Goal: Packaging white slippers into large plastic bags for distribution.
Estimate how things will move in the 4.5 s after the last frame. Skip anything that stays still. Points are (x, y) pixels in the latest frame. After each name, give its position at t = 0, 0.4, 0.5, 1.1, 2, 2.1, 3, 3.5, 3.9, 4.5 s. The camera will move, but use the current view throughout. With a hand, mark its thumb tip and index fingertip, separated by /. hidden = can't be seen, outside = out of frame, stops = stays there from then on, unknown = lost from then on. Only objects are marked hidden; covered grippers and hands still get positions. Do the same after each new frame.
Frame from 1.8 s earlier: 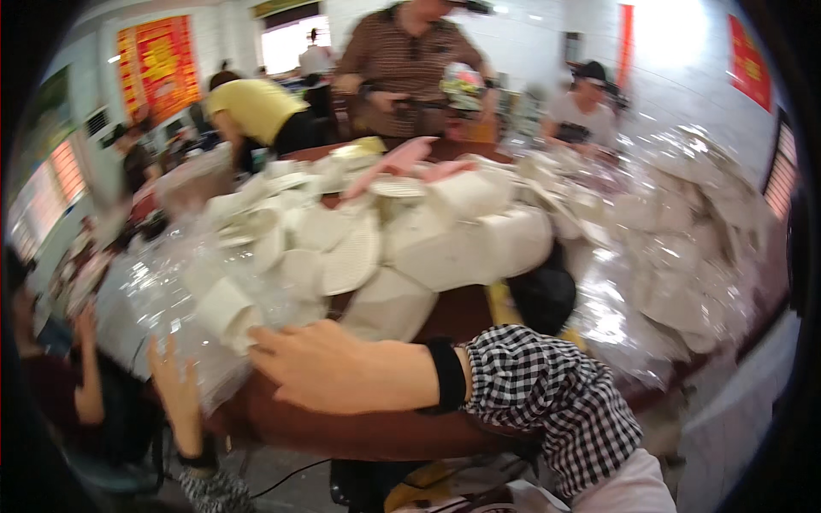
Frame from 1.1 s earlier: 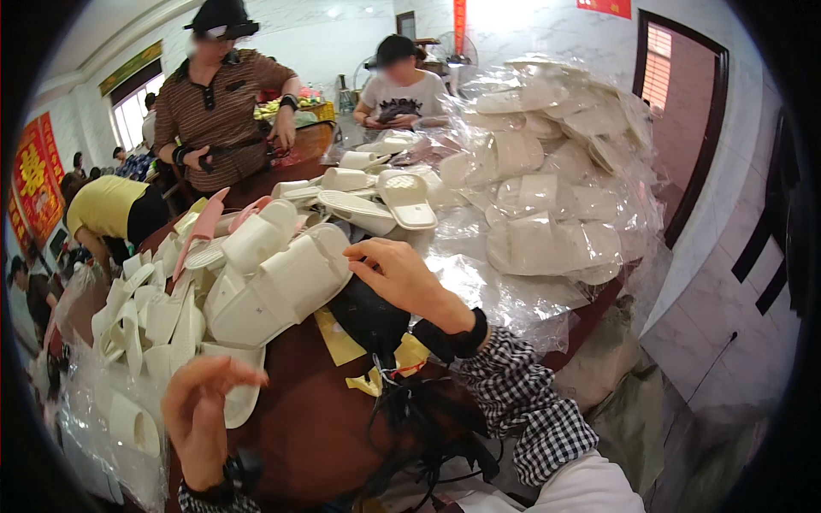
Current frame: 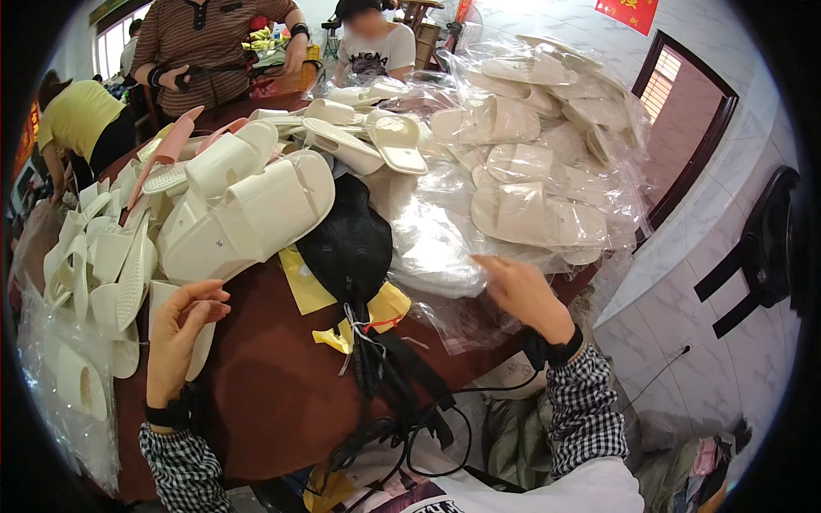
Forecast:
stack of clear plastic bags: (434, 250) (440, 247) (440, 247) (433, 237) (510, 95) (502, 52) (219, 239) (208, 249) (211, 246) (237, 237)
left hand: (206, 302)/(219, 283) (205, 304)/(219, 288) (207, 303)/(220, 286) (209, 305)/(223, 288) (219, 308)/(234, 289) (225, 309)/(238, 288) (167, 313)/(188, 301) (160, 312)/(185, 301) (149, 307)/(178, 295) (147, 308)/(169, 296)
right hand: (492, 288)/(476, 255) (495, 306)/(483, 258) (490, 340)/(478, 269) (493, 264)/(462, 228) (673, 115)/(669, 93) (669, 105)/(666, 79) (316, 385)/(242, 313) (310, 329)/(249, 301) (291, 269)/(248, 247) (368, 310)/(290, 270)

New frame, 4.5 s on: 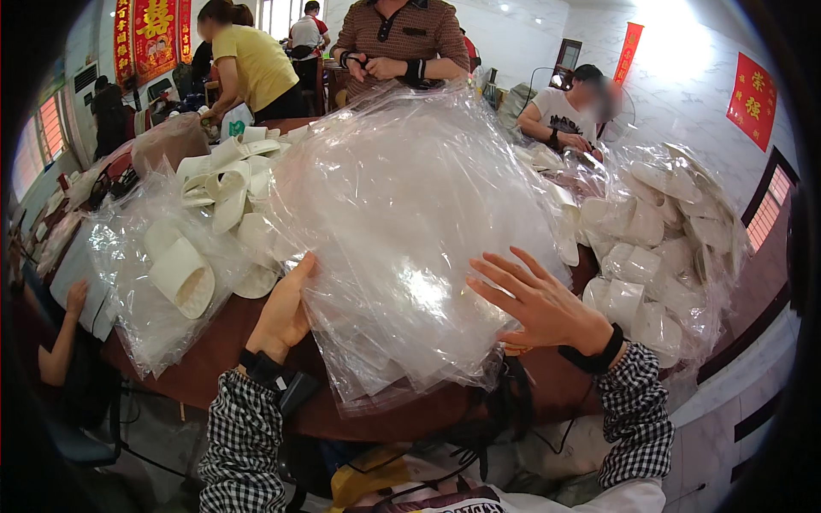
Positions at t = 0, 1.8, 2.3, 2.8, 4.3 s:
stack of clear plastic bags: (417, 237) (167, 221) (173, 224) (164, 229) (165, 233)
white slipper: (180, 272) (180, 272) (180, 272) hidden (158, 262)
left hand: (311, 254)/(331, 255) (128, 293)/(129, 289) (124, 304)/(126, 303) (136, 292)/(140, 289) (126, 313)/(91, 292)
right hand: (504, 335)/(469, 280) (127, 360)/(77, 369) (191, 337)/(185, 328) (212, 285)/(190, 267) (205, 304)/(166, 283)

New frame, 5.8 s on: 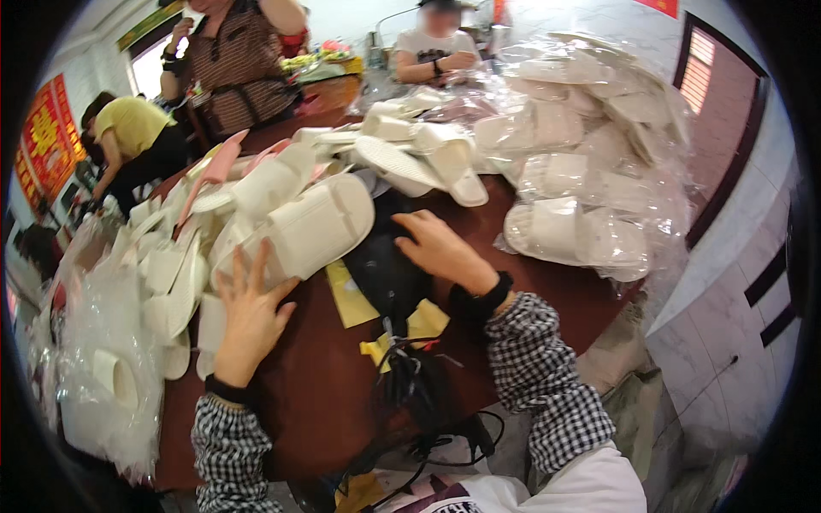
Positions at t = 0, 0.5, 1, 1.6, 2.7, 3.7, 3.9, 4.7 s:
nested pair of white slippers: (298, 235) (295, 233) (291, 244) (273, 218) (269, 220) (360, 258) (373, 252) (384, 273)
white slipper: (267, 190) (267, 190) (267, 190) (267, 190) (267, 190) (267, 190) (280, 221) (263, 218)
left hand: (286, 312)/(292, 282) (281, 315)/(293, 272) (273, 298)/(267, 229) (273, 286)/(237, 226) (273, 290)/(228, 230) (263, 291)/(255, 279) (260, 289)/(237, 260) (290, 304)/(222, 245)
right hand: (399, 242)/(397, 219) (365, 319)/(341, 309) (362, 307)/(344, 293) (345, 284)/(320, 259) (374, 269)/(347, 244) (357, 170)/(358, 163) (381, 172)/(380, 163) (402, 186)/(387, 179)

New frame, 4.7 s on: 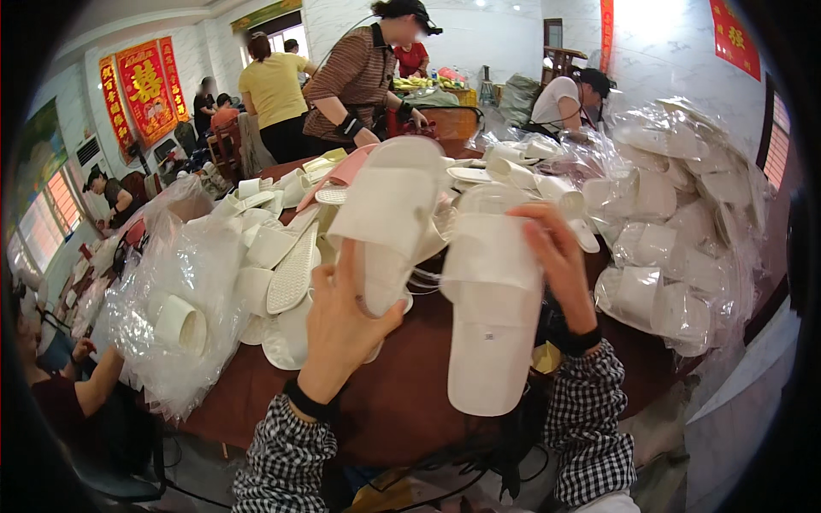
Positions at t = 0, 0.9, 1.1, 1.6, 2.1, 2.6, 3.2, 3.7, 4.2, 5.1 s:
nested pair of white slippers: (491, 301) (439, 333) (450, 341) (483, 279) (477, 282) (520, 107) (519, 145) stops
white slipper: (385, 224) (368, 254) (361, 263) (368, 256) (366, 217) (395, 239) stops
white slipper, size 45: (293, 272) (293, 272) (293, 272) (293, 272) (293, 272) (293, 272) (293, 272) (293, 272) (293, 272) (295, 251)
left hand: (396, 308)/(346, 238) (365, 314)/(372, 278) (384, 320)/(399, 291) (388, 300)/(375, 300) (370, 227)/(362, 222) (357, 309)/(365, 277) (348, 335)/(362, 309) (358, 348)/(369, 325) (344, 311)/(339, 290) (289, 285)/(290, 254)
right hand: (526, 228)/(514, 218) (458, 312)/(431, 265) (453, 313)/(426, 270) (495, 256)/(500, 207) (495, 231)/(469, 239) (536, 66)/(524, 67) (555, 160)/(571, 153) (546, 122)/(541, 119) (456, 308)/(440, 289) (436, 329)/(424, 318)

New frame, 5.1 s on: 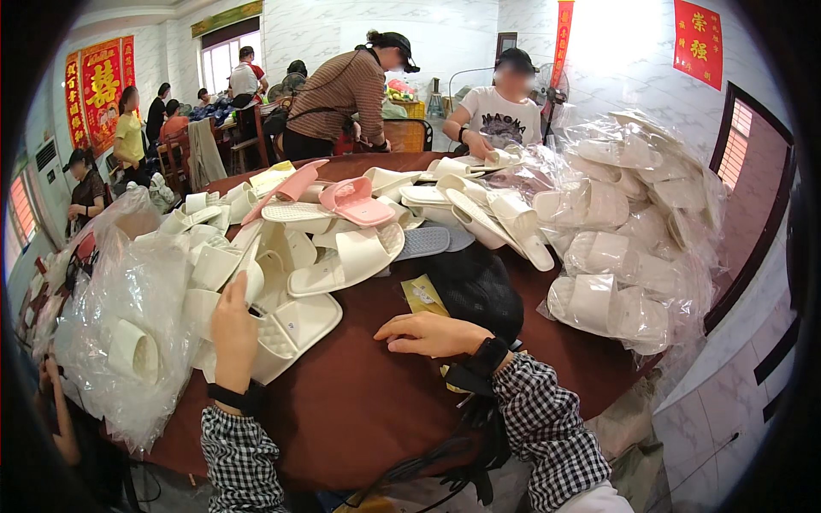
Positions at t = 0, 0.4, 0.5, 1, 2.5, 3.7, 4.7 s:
white slipper, size 45: (246, 272) (230, 270) (221, 264) (197, 208) (262, 225) (259, 233) (316, 347)
white slipper, size 36: hidden hidden hidden (328, 286) (365, 336) (354, 361) (354, 361)
left hand: (241, 307)/(242, 274) (205, 305)/(203, 275) (196, 305)/(194, 274) (172, 302)/(155, 274) (216, 301)/(205, 272) (220, 300)/(217, 272) (294, 326)/(305, 313)
right hand: (391, 348)/(379, 337) (391, 345)/(379, 336) (387, 346)/(375, 338) (390, 322)/(382, 278) (387, 345)/(370, 297) (373, 371)/(344, 307) (369, 384)/(347, 357)

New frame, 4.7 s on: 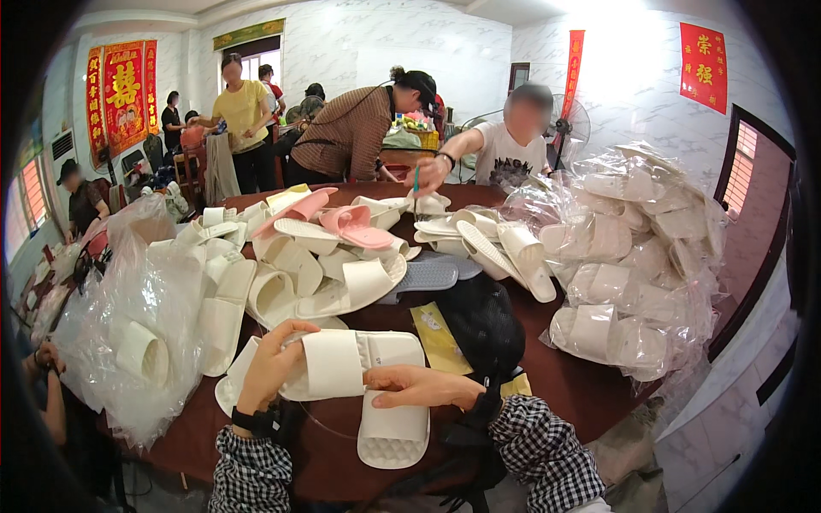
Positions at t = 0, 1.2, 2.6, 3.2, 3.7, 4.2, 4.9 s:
white slipper, size 45: (327, 363) (389, 363) (396, 396) (394, 400) stops
white slipper, size 36: (393, 413) (331, 372) (333, 408) (331, 406) (331, 409) (344, 407) (344, 406)
left hand: (306, 343)/(317, 332) (328, 359)/(317, 321) (334, 385)/(346, 343) (339, 382)/(349, 350) (350, 391)/(360, 354) (386, 392)/(382, 361) (387, 395)/(382, 358)
right hand: (374, 401)/(354, 375) (409, 340)/(404, 317) (417, 378)/(412, 337) (414, 392)/(418, 354) (420, 391)/(423, 354) (426, 368)/(426, 354) (488, 269)/(478, 273)

